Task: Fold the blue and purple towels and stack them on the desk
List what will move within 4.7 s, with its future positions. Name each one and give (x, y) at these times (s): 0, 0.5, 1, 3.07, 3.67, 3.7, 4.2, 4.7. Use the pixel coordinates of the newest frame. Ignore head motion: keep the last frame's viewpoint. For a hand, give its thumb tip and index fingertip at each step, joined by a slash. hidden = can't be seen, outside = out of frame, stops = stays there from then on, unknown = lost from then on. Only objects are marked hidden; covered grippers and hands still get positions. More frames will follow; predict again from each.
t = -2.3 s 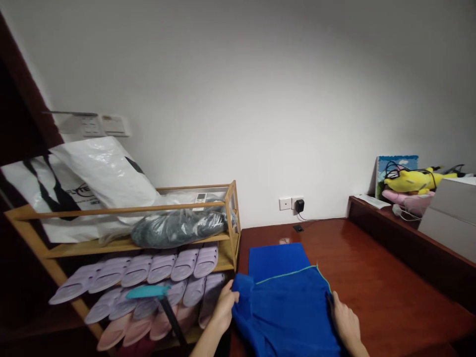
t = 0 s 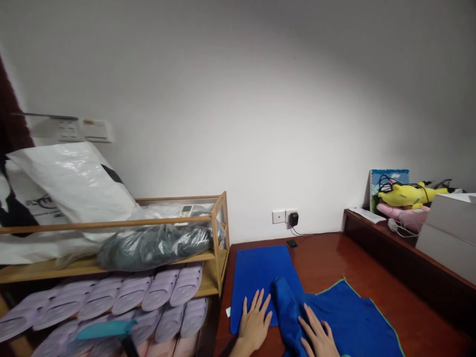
blue towel with green trim: (335, 322) (335, 327) (333, 344) (311, 353) (306, 330) (307, 330) (306, 324) (299, 325)
left hand: (268, 310)/(271, 293) outside outside outside (244, 329)/(253, 304) (244, 332)/(256, 305) (237, 316)/(248, 309) (222, 289)/(221, 304)
right hand: (300, 339)/(296, 318) (333, 351)/(330, 324) (335, 356)/(333, 326) (340, 348)/(336, 332) (328, 323)/(327, 308) (329, 318)/(329, 305) (336, 298)/(335, 288) (338, 293)/(339, 282)

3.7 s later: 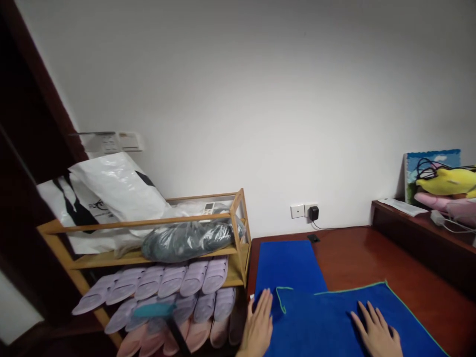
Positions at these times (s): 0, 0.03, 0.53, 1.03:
blue towel with green trim: (335, 327) (335, 327) (333, 321) (327, 321)
left hand: (270, 320)/(277, 297) (270, 323)/(281, 299) (263, 308)/(273, 302) (247, 281)/(247, 295)
right hand: (359, 322)/(356, 306) (360, 318)/(358, 303) (367, 296)/(365, 286) (368, 291)/(369, 279)

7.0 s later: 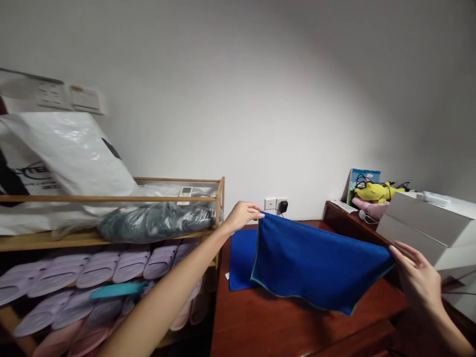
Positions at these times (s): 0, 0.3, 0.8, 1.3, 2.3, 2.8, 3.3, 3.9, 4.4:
blue towel with green trim: (316, 263) (301, 275) (282, 266) (288, 321) (263, 291) (264, 304) (266, 312) (267, 318) (265, 310)
left hand: (266, 217)/(264, 213) (247, 222)/(244, 221) (221, 228)/(220, 230) (197, 265)/(188, 271) (237, 265)/(237, 263) (240, 279)/(238, 265) (248, 312)/(245, 288) unknown

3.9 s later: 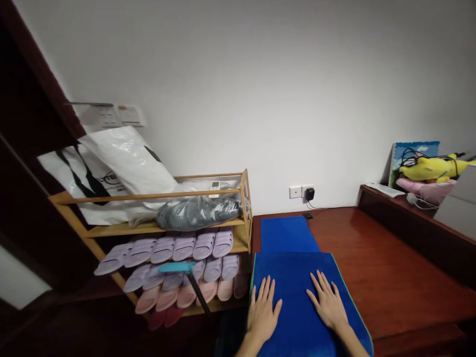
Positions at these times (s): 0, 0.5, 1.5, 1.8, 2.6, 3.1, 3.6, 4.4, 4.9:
blue towel with green trim: (299, 299) (297, 292) (301, 302) (300, 309) (297, 296) (295, 294) (293, 294) (293, 290) (295, 285)
right hand: (308, 294)/(311, 274) (322, 292)/(326, 273) (323, 300)/(328, 280) (323, 303)/(328, 282) (306, 273)/(310, 258) (316, 274)/(321, 259) (316, 273)/(320, 258) (320, 273)/(321, 257) (327, 263)/(328, 261)

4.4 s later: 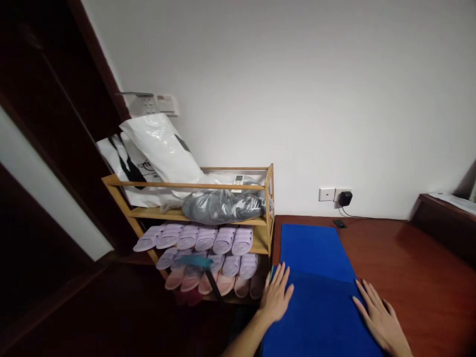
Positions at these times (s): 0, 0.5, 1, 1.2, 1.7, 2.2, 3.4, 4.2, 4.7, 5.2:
blue towel with green trim: (320, 315) (323, 308) (323, 306) (321, 306) (336, 336) outside (338, 294) (352, 303) (324, 286) (316, 283)
left hand: (290, 280)/(288, 262) (279, 264)/(279, 258) (286, 261)/(282, 263) (285, 266)/(280, 268) (270, 292)/(264, 290) (263, 297)/(260, 292) (270, 239)/(266, 239) (270, 241)/(268, 241) (278, 224)/(276, 227) unknown
right hand: (358, 302)/(358, 280) (367, 290)/(367, 286) (364, 279)/(364, 285) (367, 285)/(365, 292) (426, 338)/(427, 353) outside (439, 258)/(426, 259) (474, 265)/(458, 263) (377, 240)/(378, 245) (355, 238)/(356, 242)

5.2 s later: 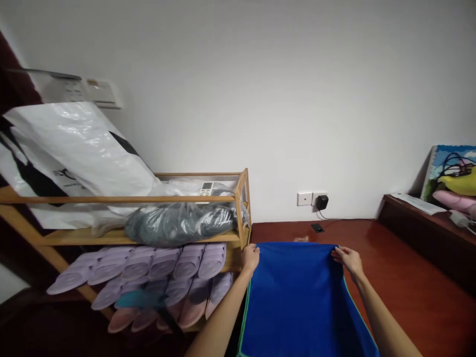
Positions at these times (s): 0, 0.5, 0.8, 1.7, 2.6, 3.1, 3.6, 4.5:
blue towel with green trim: (297, 302) (297, 301) (299, 298) (305, 318) (307, 331) (298, 306) (303, 313) (304, 308)
right hand: (334, 246)/(335, 250) (296, 265)/(297, 253) (317, 264)/(321, 253) (352, 315)/(348, 295) (309, 317)/(311, 292) (328, 274)/(334, 262) (304, 330)/(304, 301) outside/(315, 326)

